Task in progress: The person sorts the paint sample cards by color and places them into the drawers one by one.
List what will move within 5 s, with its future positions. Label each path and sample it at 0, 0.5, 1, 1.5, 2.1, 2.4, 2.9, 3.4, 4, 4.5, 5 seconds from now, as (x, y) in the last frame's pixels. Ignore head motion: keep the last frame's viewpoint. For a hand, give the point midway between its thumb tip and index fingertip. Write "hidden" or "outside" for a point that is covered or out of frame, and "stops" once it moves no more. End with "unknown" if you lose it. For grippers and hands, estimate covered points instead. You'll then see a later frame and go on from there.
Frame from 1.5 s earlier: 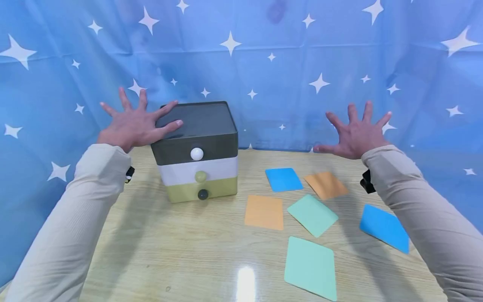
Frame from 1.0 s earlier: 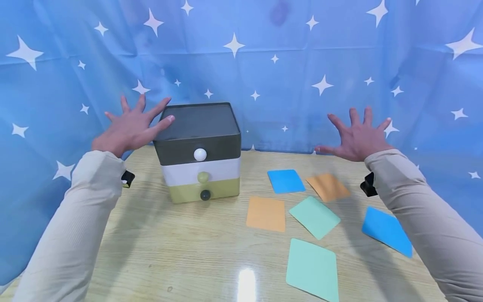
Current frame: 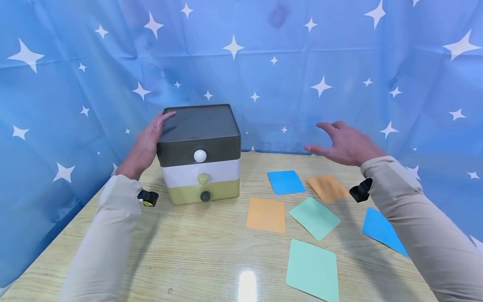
right hand: (318, 136) (313, 145) (306, 144) (300, 147) (290, 154) (284, 158) (273, 162) (262, 168) (257, 168) (247, 169) (236, 169)

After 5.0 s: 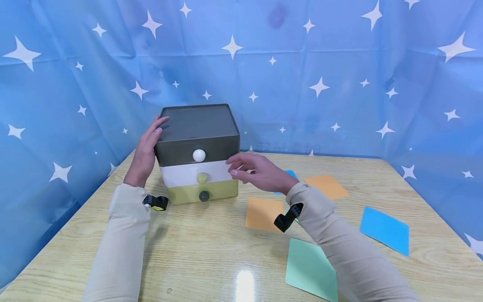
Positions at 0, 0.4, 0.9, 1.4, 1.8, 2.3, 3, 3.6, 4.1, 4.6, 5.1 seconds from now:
right hand: (235, 169) (224, 168) (219, 165) (209, 165) (205, 163) (202, 162) (201, 162) (201, 162) (201, 163) (202, 166) (202, 169)

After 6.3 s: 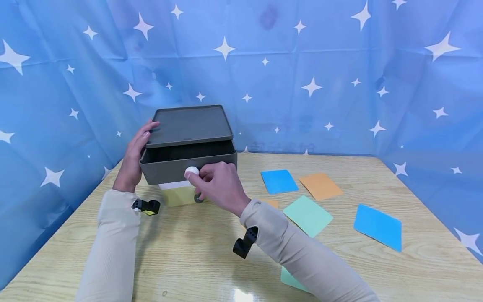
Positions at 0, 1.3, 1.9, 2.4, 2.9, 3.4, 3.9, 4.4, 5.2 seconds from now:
orange paint sample card: (266, 209) (266, 209) (266, 209) (266, 209) (266, 209) (266, 209) (266, 209) (266, 209) (257, 216)
right hand: (194, 183) (194, 192) (194, 194) (200, 212) (224, 227) (248, 219) (257, 219) stops

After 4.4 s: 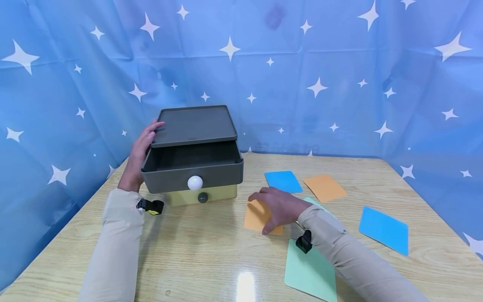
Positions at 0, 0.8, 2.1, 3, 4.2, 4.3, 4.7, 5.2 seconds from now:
orange paint sample card: (264, 216) (264, 217) (270, 220) (271, 216) (280, 190) (279, 188) (277, 178) (271, 163)
right hand: (261, 218) (262, 220) (263, 224) (263, 218) (270, 192) (269, 190) (267, 181) (261, 166)

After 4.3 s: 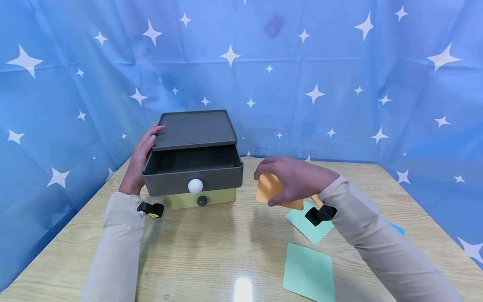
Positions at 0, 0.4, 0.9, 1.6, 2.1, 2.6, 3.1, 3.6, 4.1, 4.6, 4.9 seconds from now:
orange paint sample card: (278, 190) (278, 180) (272, 165) (245, 162) (222, 162) (218, 163) (212, 165) stops
right hand: (269, 192) (267, 184) (260, 169) (232, 169) (210, 169) (204, 170) (200, 170) (200, 168) (202, 168) (212, 163) (217, 161)

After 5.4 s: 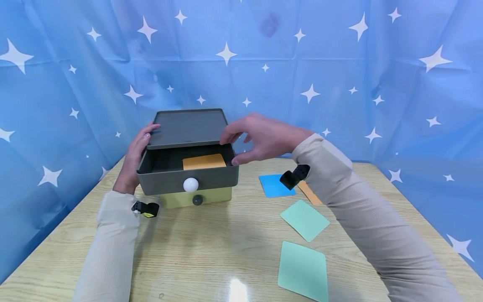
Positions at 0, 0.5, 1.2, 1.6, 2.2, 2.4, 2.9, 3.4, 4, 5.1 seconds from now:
right hand: (232, 156) (250, 155) (263, 165) (269, 171) (275, 186) (277, 190) (285, 191) (291, 190) (296, 188) (305, 183)

